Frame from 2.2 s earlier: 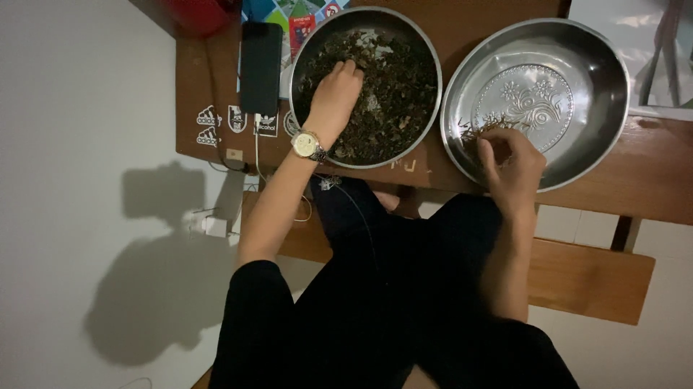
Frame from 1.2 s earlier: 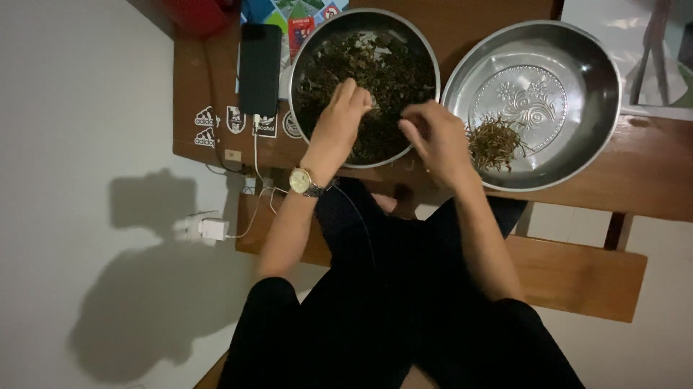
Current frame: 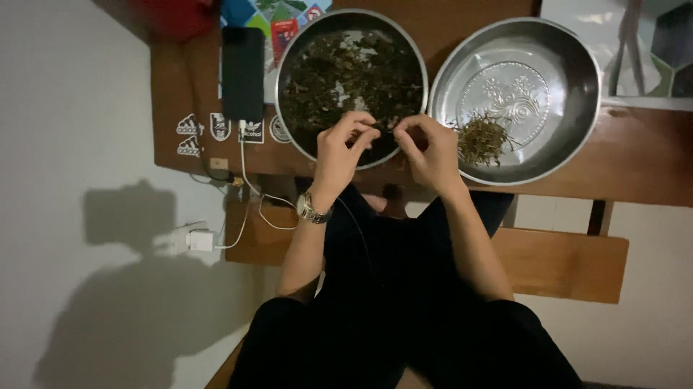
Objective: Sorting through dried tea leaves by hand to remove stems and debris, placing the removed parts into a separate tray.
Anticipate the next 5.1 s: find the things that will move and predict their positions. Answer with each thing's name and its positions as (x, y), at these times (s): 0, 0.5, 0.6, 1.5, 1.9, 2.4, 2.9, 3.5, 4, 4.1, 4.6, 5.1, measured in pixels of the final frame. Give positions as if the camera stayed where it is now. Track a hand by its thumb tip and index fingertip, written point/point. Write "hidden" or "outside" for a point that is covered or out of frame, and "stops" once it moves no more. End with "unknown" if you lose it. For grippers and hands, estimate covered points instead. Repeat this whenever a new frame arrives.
small dried tea sprig: (387, 130) (459, 131) (468, 135) hidden hidden hidden hidden hidden hidden hidden hidden hidden
left hand: (375, 126)/(374, 122) (432, 126)/(437, 119) (443, 127)/(446, 119) (392, 112)/(388, 114) (349, 97)/(341, 102) (344, 94)/(337, 92) (337, 100)/(336, 86) (361, 107)/(352, 101) (350, 103)/(356, 97) (349, 100)/(356, 100) (377, 112)/(376, 119) (372, 121)/(373, 124)
right hand: (394, 131)/(395, 129) (471, 132)/(467, 137) (476, 133)/(474, 138) (502, 130)/(501, 133) (485, 132)/(485, 135) (484, 129)/(484, 131) (482, 126)/(480, 129) (473, 127)/(473, 130) (470, 130)/(470, 134) (469, 130)/(470, 133) (430, 135)/(435, 133) (378, 118)/(380, 117)

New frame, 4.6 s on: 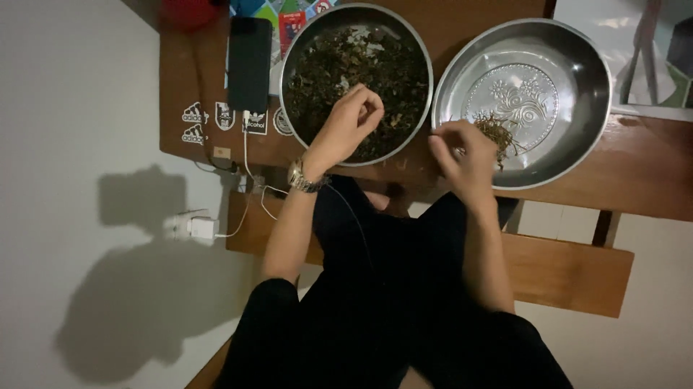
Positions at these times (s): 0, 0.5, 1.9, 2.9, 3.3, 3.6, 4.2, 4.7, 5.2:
left hand: (380, 108)/(379, 115) (375, 116)/(375, 119) (367, 120)/(370, 127) (348, 114)/(352, 120) (337, 111)/(336, 119) (374, 134)/(369, 141) (368, 130)/(365, 133) (271, 93)/(244, 66) (266, 79)/(227, 57)
right hand: (433, 134)/(438, 132) (380, 114)/(383, 113) (377, 118)/(380, 119) (487, 127)/(490, 127) (470, 127)/(471, 129) (420, 145)/(425, 138) (405, 156)/(406, 156) (469, 139)/(471, 143) (485, 134)/(490, 137)

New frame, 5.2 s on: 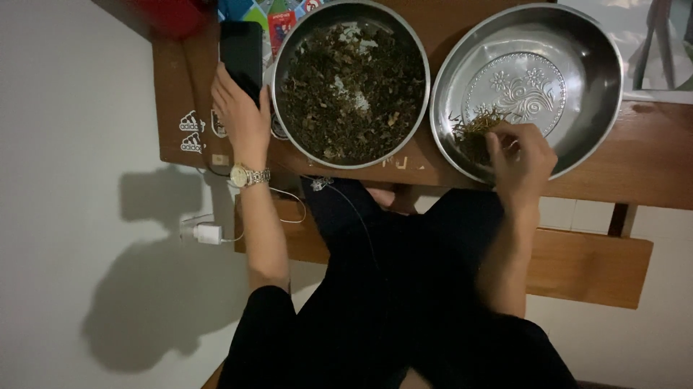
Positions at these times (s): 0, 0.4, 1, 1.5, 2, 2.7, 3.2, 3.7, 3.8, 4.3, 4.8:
left hand: (262, 83)/(221, 64) (260, 69)/(215, 46) (258, 64)/(222, 45) (261, 66)/(216, 45) (228, 75)/(210, 61) (341, 145)/(324, 118) (346, 119)/(343, 108) (340, 92)/(358, 73) (343, 84)/(367, 56) (343, 84)/(372, 52) (330, 97)/(353, 76)
right hand: (490, 129)/(495, 132) (507, 130)/(506, 130) (500, 125)/(501, 129) (500, 127)/(502, 131) (501, 128)/(503, 133) (498, 129)/(496, 132) (495, 130)/(494, 132) (490, 129)/(491, 135) stops

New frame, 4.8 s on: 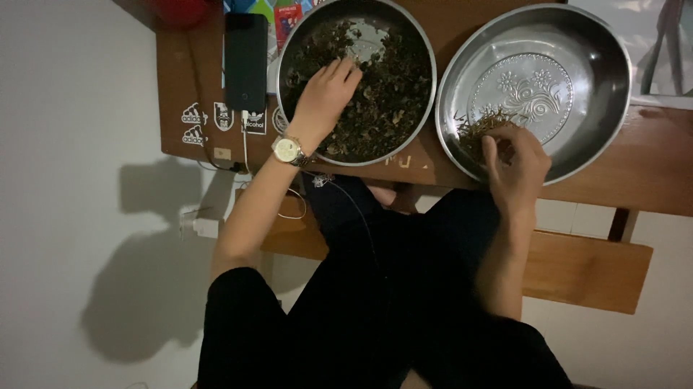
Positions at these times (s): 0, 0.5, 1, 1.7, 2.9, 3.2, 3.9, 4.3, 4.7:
small dried tea sprig: hidden hidden hidden hidden (361, 121) (362, 125) (353, 121) (345, 119) (354, 123)
left hand: (333, 93)/(357, 73) (341, 95)/(354, 90) (356, 114)/(354, 106) (358, 124)/(356, 116) (356, 120)/(356, 124) (355, 120)/(356, 127) (345, 121)/(348, 124) (338, 119)/(342, 124) (348, 123)/(352, 125)
right hand: (488, 133)/(489, 138) (485, 134)/(486, 138) (482, 134)/(484, 139) (483, 135)/(483, 134) (389, 136)/(392, 131) (365, 125)/(368, 121) (358, 116)/(357, 119) (367, 112)/(369, 111) (358, 119)/(360, 120)

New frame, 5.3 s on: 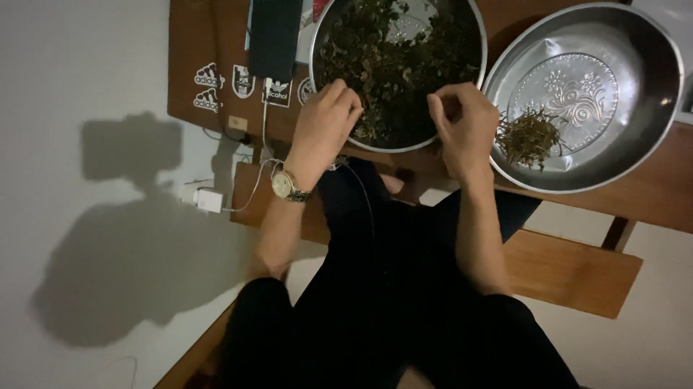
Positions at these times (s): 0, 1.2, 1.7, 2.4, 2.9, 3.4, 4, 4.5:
left hand: (361, 98)/(357, 103) (336, 109)/(353, 97) (359, 113)/(359, 96) (371, 93)/(378, 86) (418, 87)/(417, 76) (410, 87)/(421, 73) (397, 77)/(420, 74) (422, 79)/(419, 79)
right hand: (427, 95)/(435, 98) (446, 119)/(446, 122) (446, 123)/(451, 121) (483, 128)/(485, 127) (499, 147)/(502, 145) (503, 155)/(507, 151) (504, 161)/(508, 158) (493, 165)/(500, 159)

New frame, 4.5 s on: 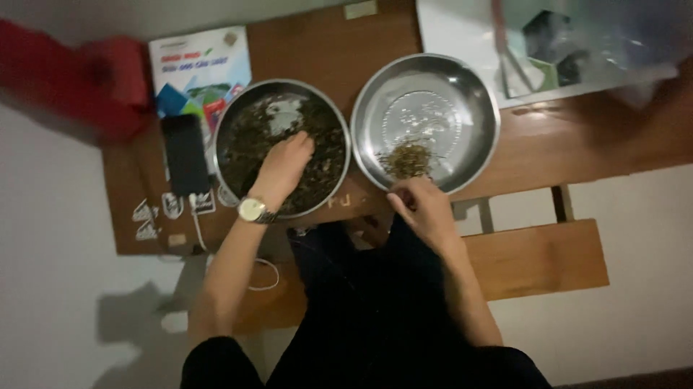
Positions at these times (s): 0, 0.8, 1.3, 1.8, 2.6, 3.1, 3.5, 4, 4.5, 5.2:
left hand: (309, 154)/(307, 155) (299, 162)/(297, 160) (296, 175)/(290, 169) (291, 172)/(292, 173) (292, 174)/(295, 176) (290, 173)/(293, 178) (288, 175)/(296, 182) (295, 173)/(299, 177) (293, 176)/(297, 177) (194, 169)/(186, 162)
right hand: (389, 196)/(393, 189) (383, 190)/(388, 186) (302, 176)/(301, 160) (305, 179)/(295, 165) (295, 172)/(298, 167) (300, 170)/(299, 170) (302, 164)/(301, 170) (304, 164)/(306, 170) (305, 164)/(305, 172) (308, 171)/(309, 169)

